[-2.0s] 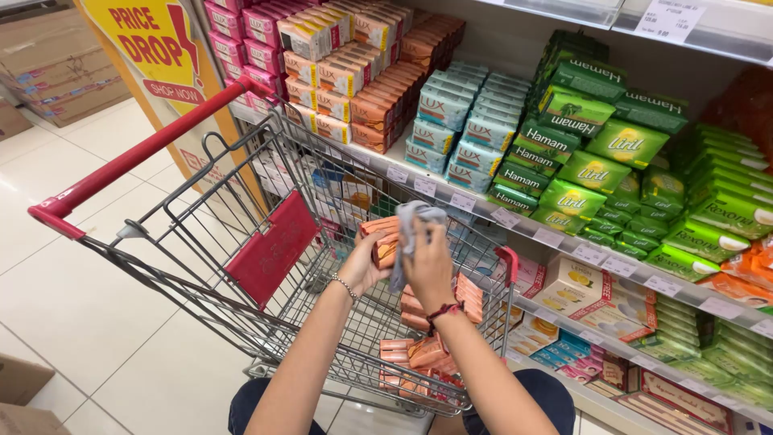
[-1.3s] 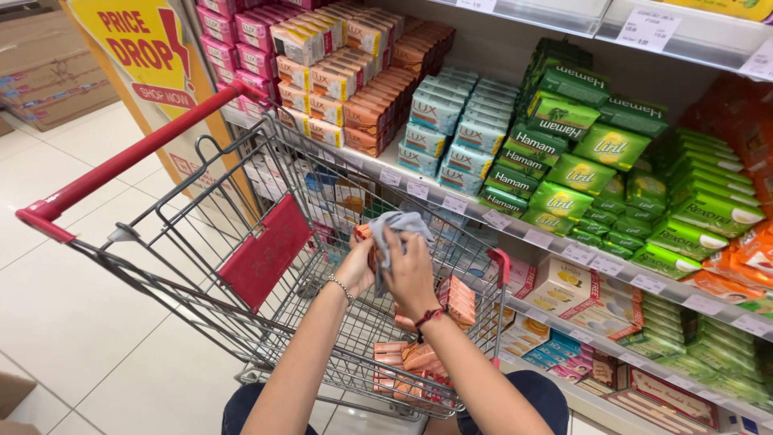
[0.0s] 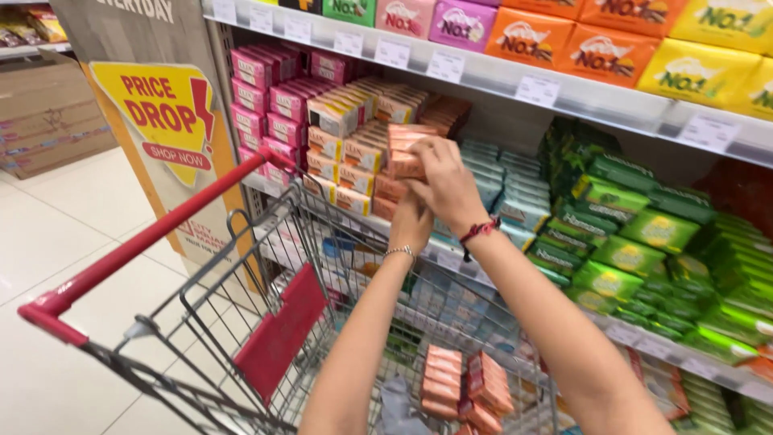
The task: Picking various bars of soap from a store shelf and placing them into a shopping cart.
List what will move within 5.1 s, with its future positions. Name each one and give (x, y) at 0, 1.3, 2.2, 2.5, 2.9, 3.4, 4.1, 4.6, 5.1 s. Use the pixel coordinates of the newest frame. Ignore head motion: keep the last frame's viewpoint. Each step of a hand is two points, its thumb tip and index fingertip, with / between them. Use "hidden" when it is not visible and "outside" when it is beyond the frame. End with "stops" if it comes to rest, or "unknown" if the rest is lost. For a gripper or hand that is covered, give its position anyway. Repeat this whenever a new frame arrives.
grey cleaning cloth: (399, 408) (399, 408) (399, 408) (406, 424) (433, 361) (473, 345) (484, 302) (464, 283) (464, 286)
orange soap multipack: (411, 150) (422, 128) hidden hidden hidden (478, 150) stops
orange soap multipack: (442, 376) (442, 376) (442, 376) (442, 376) (442, 376) (446, 374) (477, 321) (455, 298) (454, 291)
left hand: (429, 202)/(423, 185) (410, 236)/(404, 218) (399, 354)/(387, 342) (401, 363)/(399, 354) (393, 358)/(392, 351) (426, 349)/(425, 335) (449, 340)/(439, 284) (426, 274)/(438, 284) (434, 272)/(446, 278)
right hand: (409, 185)/(413, 151) (407, 175)/(408, 148) (407, 394)/(392, 356) outside/(392, 396) (437, 362)/(428, 341) (475, 348)/(475, 325) (480, 305)/(488, 293) (455, 294)/(465, 273) (462, 299)/(472, 275)

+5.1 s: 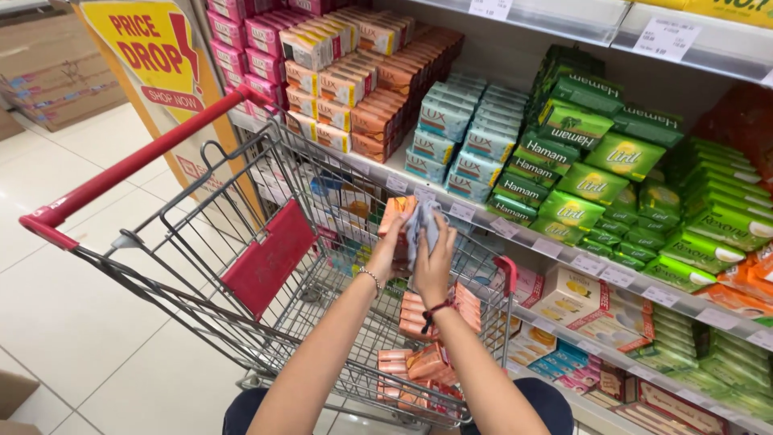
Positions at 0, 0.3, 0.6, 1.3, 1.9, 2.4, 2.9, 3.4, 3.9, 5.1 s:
grey cleaning cloth: (423, 225) (434, 226) (468, 225) (454, 229) (468, 238) (475, 238) (468, 235) (439, 249) (387, 347) hidden
orange soap multipack: (397, 225) (403, 216) (431, 217) (425, 230) (440, 236) (441, 234) (442, 242) (419, 235) (409, 259) (363, 95)
left hand: (401, 214)/(418, 222) (387, 206)/(404, 208) (410, 199)/(412, 202) (428, 210)/(439, 218) (424, 208)/(428, 230) (428, 214)/(415, 224) (450, 216)/(451, 224) (423, 208)/(429, 228) (422, 223)/(415, 253) (380, 215)/(364, 164)
right hand: (422, 237)/(433, 214) (435, 229)/(435, 218) (466, 229)/(472, 218) (450, 235)/(463, 217) (469, 233)/(445, 228) (475, 233)/(481, 224) (453, 240)/(470, 225) (446, 252)/(447, 237) (405, 278)/(411, 232) (362, 104)/(370, 82)

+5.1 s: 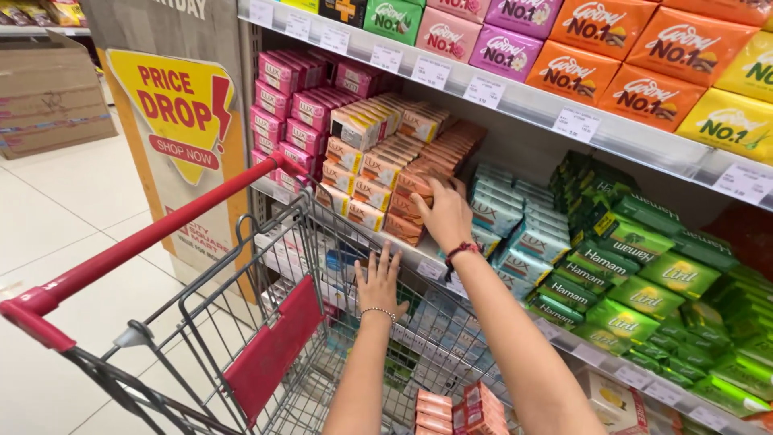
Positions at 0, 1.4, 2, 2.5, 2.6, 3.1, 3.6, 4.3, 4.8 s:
grey cleaning cloth: hidden outside (466, 419) (462, 420) (463, 420) (467, 416) (469, 380) (478, 344) (502, 347)
orange soap multipack: (483, 408) (483, 408) (483, 408) (479, 397) (478, 397) (484, 390) (477, 372) (445, 323) (474, 338)
left hand: (406, 306)/(397, 249) (388, 385)/(380, 365) (436, 413)/(440, 385) outside/(459, 381) outside/(457, 381) outside/(470, 383) (447, 401)/(458, 335) (433, 301)/(427, 302) (450, 322)/(430, 301)
right hand: (414, 195)/(425, 175) outside outside/(481, 396) (483, 429)/(476, 404) (485, 428)/(476, 394) (476, 409)/(477, 392) (481, 388)/(479, 362) (464, 359)/(474, 324) (506, 332)/(486, 323)

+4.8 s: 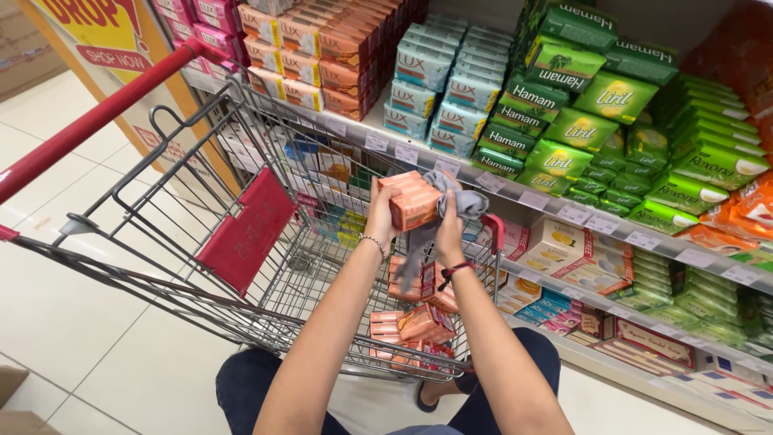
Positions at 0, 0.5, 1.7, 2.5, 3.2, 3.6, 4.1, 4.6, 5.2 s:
grey cleaning cloth: (449, 205) (443, 205) (439, 204) (414, 207) (391, 282) stops
orange soap multipack: (409, 199) (417, 212) (415, 192) (392, 206) (387, 188) (396, 121) outside outside outside
left hand: (395, 190)/(380, 175) (406, 197)/(403, 189) (423, 215)/(394, 183) (394, 197)/(393, 193) (361, 175)/(380, 171) (357, 135)/(378, 120) (374, 144)/(372, 123) stops
right hand: (450, 191)/(435, 187) (438, 193)/(442, 174) (442, 207)/(453, 174) (403, 213)/(411, 182) (401, 226)/(405, 189) (406, 165)/(405, 134) outside outside outside

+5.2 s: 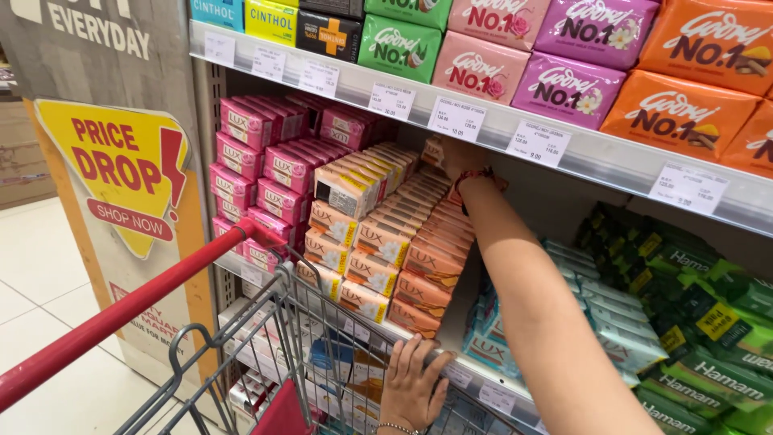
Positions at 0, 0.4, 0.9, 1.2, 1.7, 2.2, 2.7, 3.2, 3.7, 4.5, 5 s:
orange soap multipack: (476, 187) (476, 187) (476, 187) (476, 187) (474, 183) (482, 179) (483, 172) (509, 173) hidden hidden hidden
peach and yellow Lux multipack: (435, 151) (415, 137) (376, 142) (387, 144) (387, 144) (387, 144) (387, 144) (387, 144) hidden hidden hidden
left hand: (446, 379)/(449, 353) (444, 380)/(449, 354) (441, 379)/(449, 353) (442, 380)/(448, 354) (442, 381)/(447, 354) (444, 379)/(450, 355) (443, 377)/(449, 351) (444, 379)/(447, 353) (425, 434)/(439, 375) outside outside
right hand: (443, 157)/(439, 127) (421, 135)/(428, 115) (383, 149)/(379, 128) (393, 152)/(394, 127) (462, 185)/(459, 160) (483, 196)/(482, 173) (478, 187)/(471, 163) (485, 176)/(467, 166) outside outside outside

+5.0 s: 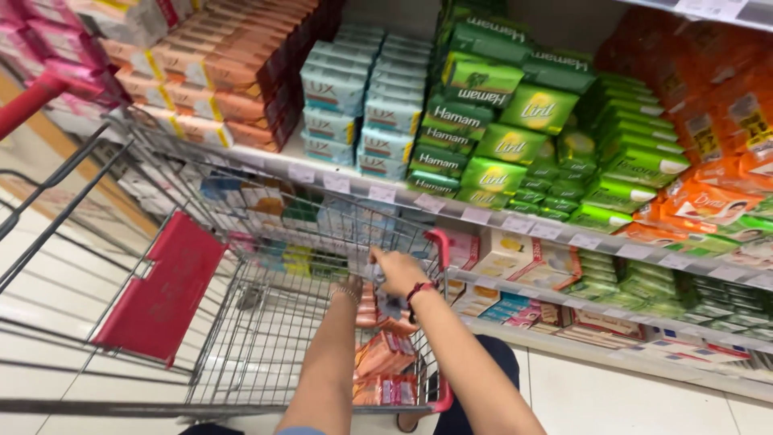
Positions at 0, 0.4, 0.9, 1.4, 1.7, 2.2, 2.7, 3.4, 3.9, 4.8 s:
grey cleaning cloth: (386, 288) (375, 290) (325, 220) (335, 220) (333, 235) (339, 233) (309, 238) (359, 228) (370, 235) (331, 234)
orange soap multipack: (367, 303) (351, 299) (316, 235) (326, 253) (311, 223) (328, 241) (292, 214) (326, 227) (335, 224) (313, 237)
left hand: (359, 284)/(356, 277) (344, 293)/(343, 260) (311, 224)/(309, 187) (318, 225)/(317, 203) (293, 207)/(292, 197) (334, 228)/(317, 203) (279, 206)/(293, 204) (317, 224)/(294, 201) (327, 227)/(271, 219) (339, 249)/(269, 185)
right hand: (383, 282)/(373, 259) (370, 280)/(361, 258) (315, 254)/(314, 216) (323, 286)/(338, 205) (339, 255)/(333, 230) (327, 277)/(337, 208) (315, 282)/(304, 237) (370, 221)/(365, 209) (391, 213)/(384, 204) (332, 249)/(322, 220)

